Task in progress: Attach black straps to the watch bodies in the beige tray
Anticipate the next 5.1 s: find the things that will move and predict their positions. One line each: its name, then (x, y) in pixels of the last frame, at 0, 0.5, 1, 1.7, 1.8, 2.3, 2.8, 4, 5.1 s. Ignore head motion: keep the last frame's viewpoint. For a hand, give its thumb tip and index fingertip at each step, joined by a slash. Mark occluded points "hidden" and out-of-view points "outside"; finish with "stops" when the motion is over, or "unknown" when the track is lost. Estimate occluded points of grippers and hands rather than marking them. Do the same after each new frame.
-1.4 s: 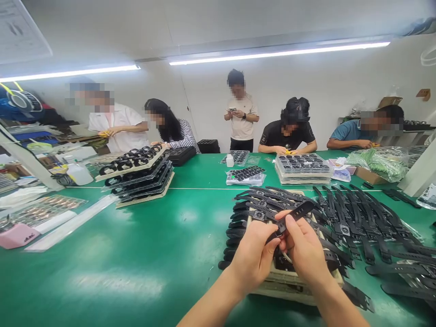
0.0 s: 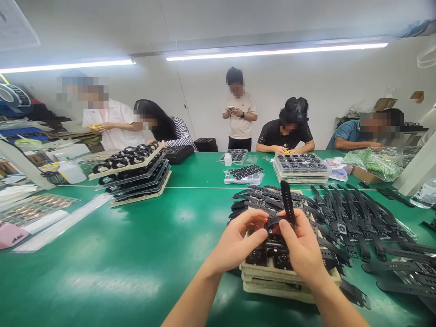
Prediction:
black smartwatch with strap: (275, 227) (273, 228) (272, 230) (276, 232) (273, 234) (277, 233) (276, 232) (272, 234) (264, 233)
left hand: (269, 230)/(267, 216) (266, 224)/(267, 215) (271, 229)/(265, 223) (274, 235)/(271, 224) (274, 236)/(271, 223) (276, 233)/(275, 225) (278, 237)/(276, 228) (276, 237)/(271, 222) (273, 234)/(272, 220)
right hand: (279, 222)/(278, 217) (275, 227)/(273, 222) (277, 223)/(274, 216) (276, 226)/(275, 223) (275, 227)/(274, 224) (284, 229)/(284, 202) (286, 222)/(283, 217) (280, 232)/(275, 229) (275, 231)/(270, 228)

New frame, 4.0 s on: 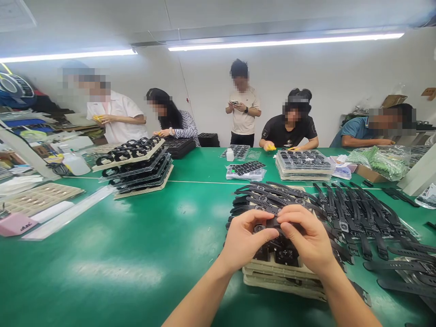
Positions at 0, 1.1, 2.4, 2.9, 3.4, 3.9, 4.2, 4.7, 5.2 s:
black smartwatch with strap: (277, 230) (270, 229) (271, 228) (274, 232) (284, 236) (291, 224) (282, 231) stops
left hand: (279, 233)/(274, 218) (276, 229)/(274, 216) (272, 224)/(271, 214) (266, 229)/(271, 225) (270, 236)/(272, 232) (253, 222)/(258, 220) (259, 229)/(264, 228) (263, 231)/(267, 231) (267, 233)/(270, 235)
right hand: (283, 228)/(278, 224) (278, 227)/(272, 224) (271, 230)/(266, 213) (274, 225)/(270, 221) (277, 224)/(278, 223) (287, 221)/(287, 215) (280, 229)/(278, 224) (290, 220)/(287, 217) (321, 227)/(313, 215)

